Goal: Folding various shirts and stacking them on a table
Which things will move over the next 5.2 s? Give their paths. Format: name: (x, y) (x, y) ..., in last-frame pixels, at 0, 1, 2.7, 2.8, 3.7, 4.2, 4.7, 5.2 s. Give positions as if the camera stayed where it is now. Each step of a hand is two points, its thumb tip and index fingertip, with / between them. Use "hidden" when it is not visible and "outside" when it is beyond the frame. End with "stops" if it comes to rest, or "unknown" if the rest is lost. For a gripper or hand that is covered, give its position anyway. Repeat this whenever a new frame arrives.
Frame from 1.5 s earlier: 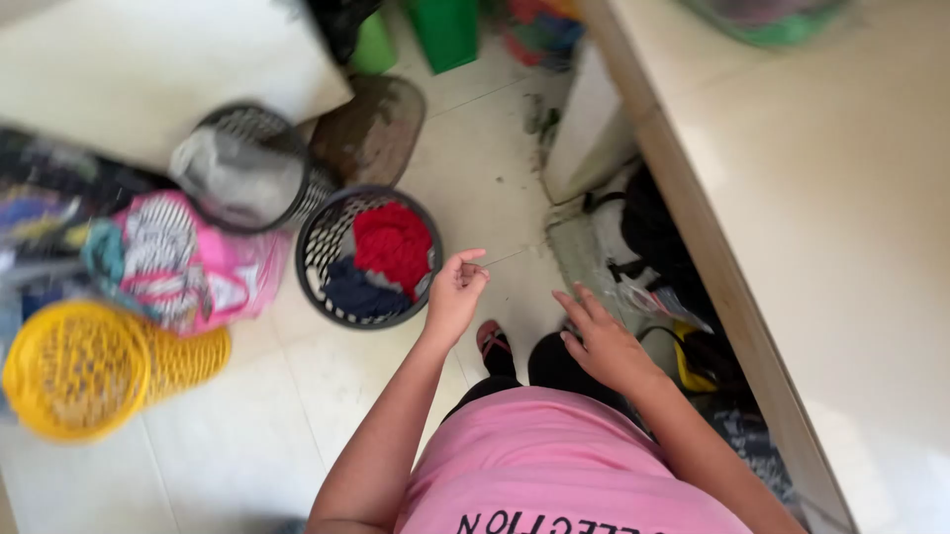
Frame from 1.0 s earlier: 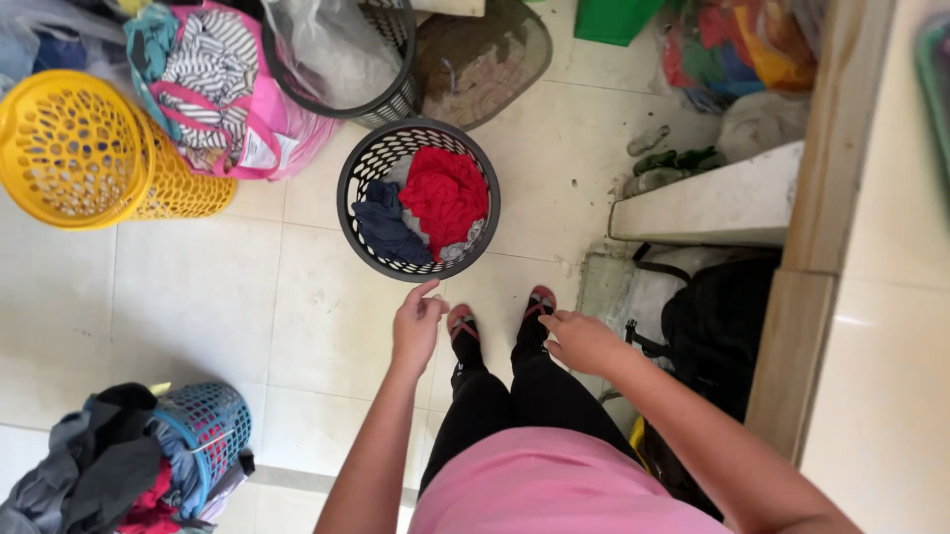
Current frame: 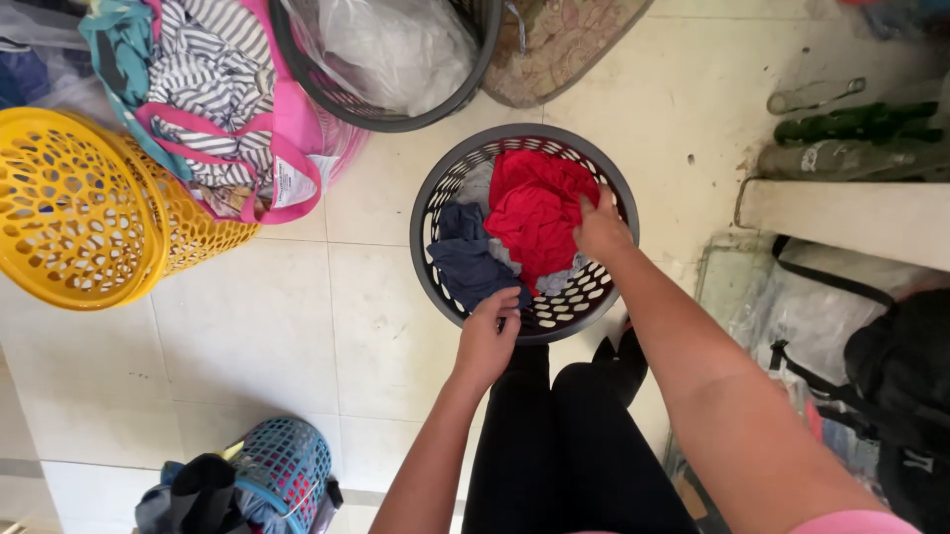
red long-sleeved shirt: (537, 212) (644, 262) hidden hidden hidden hidden hidden hidden
left hand: (514, 312)/(516, 290) (602, 327)/(617, 300) unknown
right hand: (575, 229)/(583, 200) (715, 408)/(706, 384) unknown

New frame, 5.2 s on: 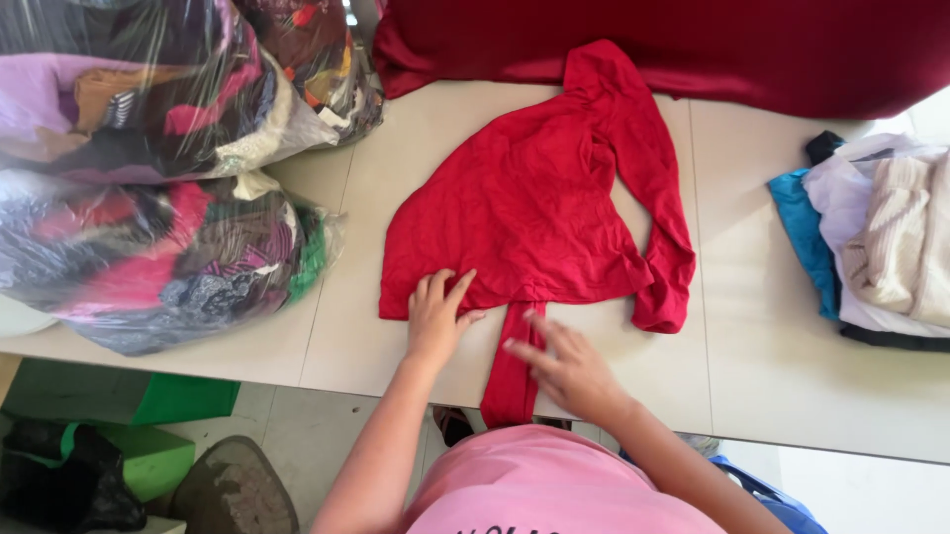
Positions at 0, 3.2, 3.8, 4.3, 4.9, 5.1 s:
red long-sleeved shirt: (520, 208) (520, 342) (602, 187) (610, 197) (679, 206) (672, 246)
left hand: (474, 310)/(473, 275) (439, 131)/(344, 108) (452, 74)/(426, 20) (589, 349)/(579, 315) (349, 226)/(382, 212) (284, 279)/(292, 287)

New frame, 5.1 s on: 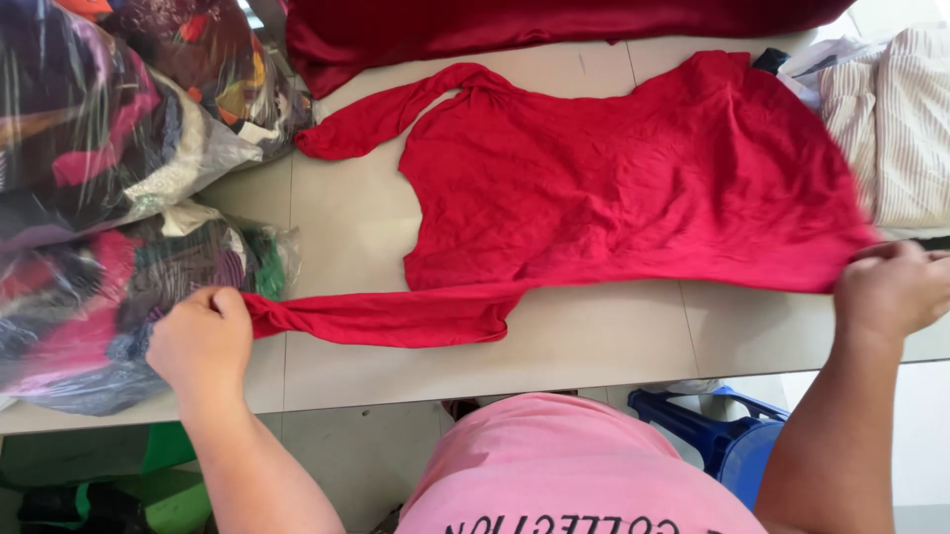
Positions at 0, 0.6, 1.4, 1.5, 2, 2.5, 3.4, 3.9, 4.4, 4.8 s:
red long-sleeved shirt: (616, 185) (586, 180) (544, 185) (543, 192) (543, 223) (521, 225) (535, 217) (518, 215) (538, 243) (530, 246)
left hand: (226, 293)/(241, 300) (480, 249)/(466, 213) (424, 294)/(416, 282) (438, 324)/(440, 299) (435, 204)/(433, 173) (401, 219)/(382, 188) (407, 114)/(402, 86) (404, 144)/(393, 116) (421, 241)/(424, 220) (421, 245)/(413, 220)
right hand: (872, 266)/(861, 252) (639, 281)/(637, 241) (636, 291)/(643, 278) (652, 300)/(659, 286) (658, 215)/(658, 180) (644, 154)/(657, 126) (679, 89)/(686, 77) (718, 114)/(706, 102) (704, 198)/(698, 184) (683, 195)/(666, 175)

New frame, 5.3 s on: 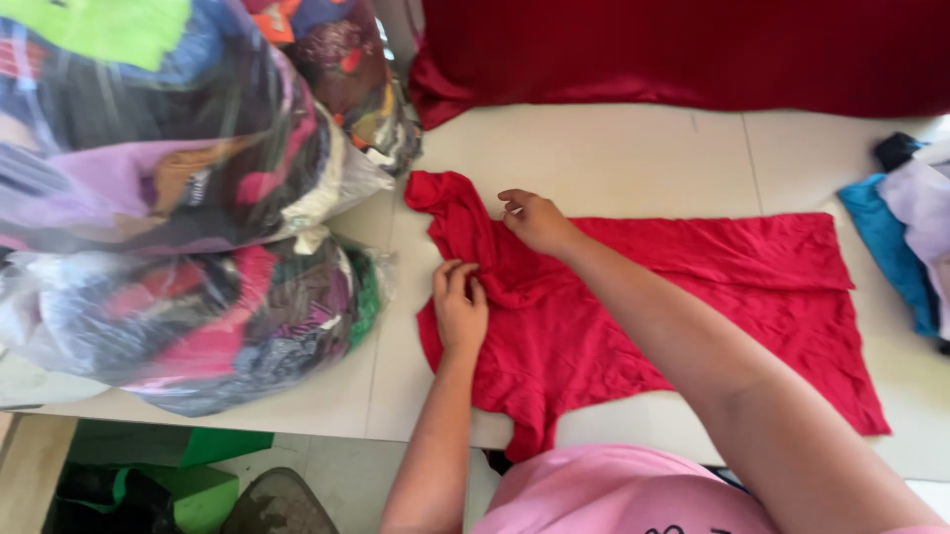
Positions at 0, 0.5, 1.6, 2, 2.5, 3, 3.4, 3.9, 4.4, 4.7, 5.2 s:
red long-sleeved shirt: (631, 297) (638, 313) (635, 297) (640, 302) (643, 303) (642, 307) (649, 296) (656, 299) (674, 283) (665, 287) (664, 293)
left hand: (473, 280)/(474, 266) (460, 279)/(460, 260) (443, 231)/(420, 208) (535, 301)/(553, 295) (513, 295)/(531, 286) (486, 307)/(494, 314) (519, 320)/(526, 306) (508, 259)/(518, 254) (684, 287)/(671, 271) (667, 289)/(663, 282) (656, 298)/(654, 279)
right hand: (508, 217)/(502, 197) (513, 202)/(502, 181) (623, 378)/(635, 365) (680, 346)/(678, 362) (648, 396)/(638, 392) (711, 393)/(718, 406) (687, 343)/(693, 299) (823, 310)/(849, 304) (714, 297)/(747, 267) (679, 309)/(695, 291) (684, 298)/(685, 297)

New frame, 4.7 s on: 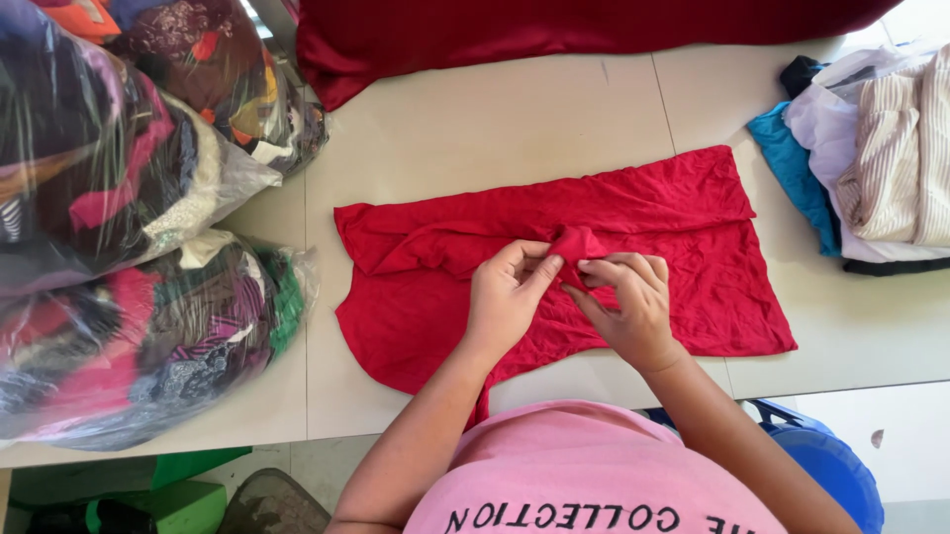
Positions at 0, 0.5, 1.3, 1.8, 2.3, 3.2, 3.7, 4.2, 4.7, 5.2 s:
red long-sleeved shirt: (557, 260) (557, 267) (555, 271) (558, 280) (546, 283) (574, 272) (567, 272) (562, 276) (551, 275) (552, 275)
left hand: (560, 262)/(557, 254) (550, 272)/(550, 252) (543, 263)/(551, 255) (579, 302)/(562, 273) (610, 287)/(599, 277) (636, 275)/(628, 263) (656, 283)/(636, 243) (484, 229)/(469, 220) (493, 204)/(477, 190) (482, 246)/(486, 236)
right hand: (573, 281)/(582, 261) (576, 269)/(576, 268) (565, 289)/(579, 264) (636, 259)/(619, 293) (617, 295)/(631, 289) (660, 289)/(673, 274) (673, 266)/(695, 261) (790, 123)/(768, 120) (729, 198)/(730, 177) (733, 179)/(728, 171)

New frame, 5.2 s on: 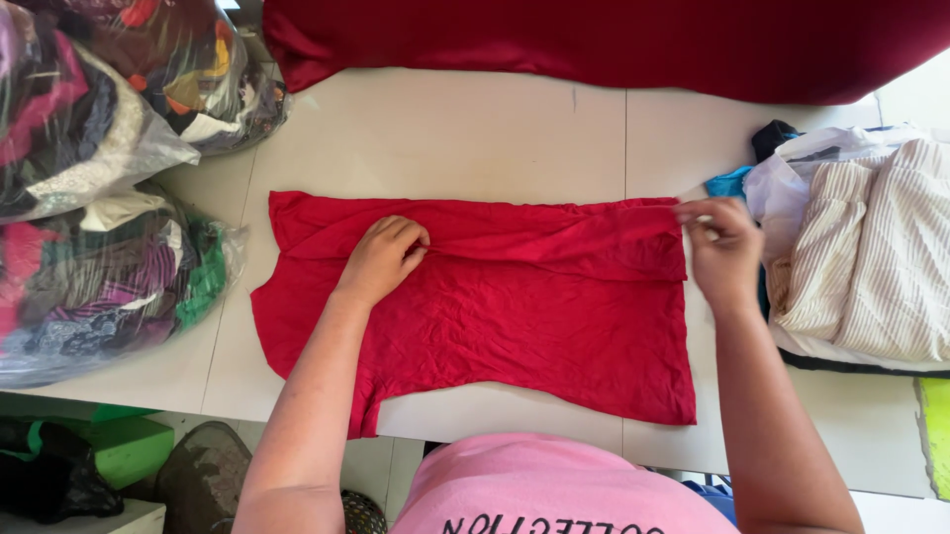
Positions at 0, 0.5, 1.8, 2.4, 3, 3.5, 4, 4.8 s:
red long-sleeved shirt: (482, 294) (477, 293) (480, 287) (465, 263) (473, 244) (473, 234) (453, 251) (469, 230)
left hand: (420, 252)/(424, 243) (403, 243)/(415, 233) (363, 396)/(369, 371) (330, 316)/(330, 307) (368, 225)/(364, 218) (291, 274)/(283, 276) (336, 303)/(340, 287) (377, 210)/(379, 215)
right hand: (684, 221)/(678, 212) (669, 267)/(668, 245) (640, 378)/(638, 365) (656, 307)/(658, 302) (629, 232)/(635, 216) (502, 349)/(489, 324) (342, 386)/(369, 337) (514, 190)/(517, 194)

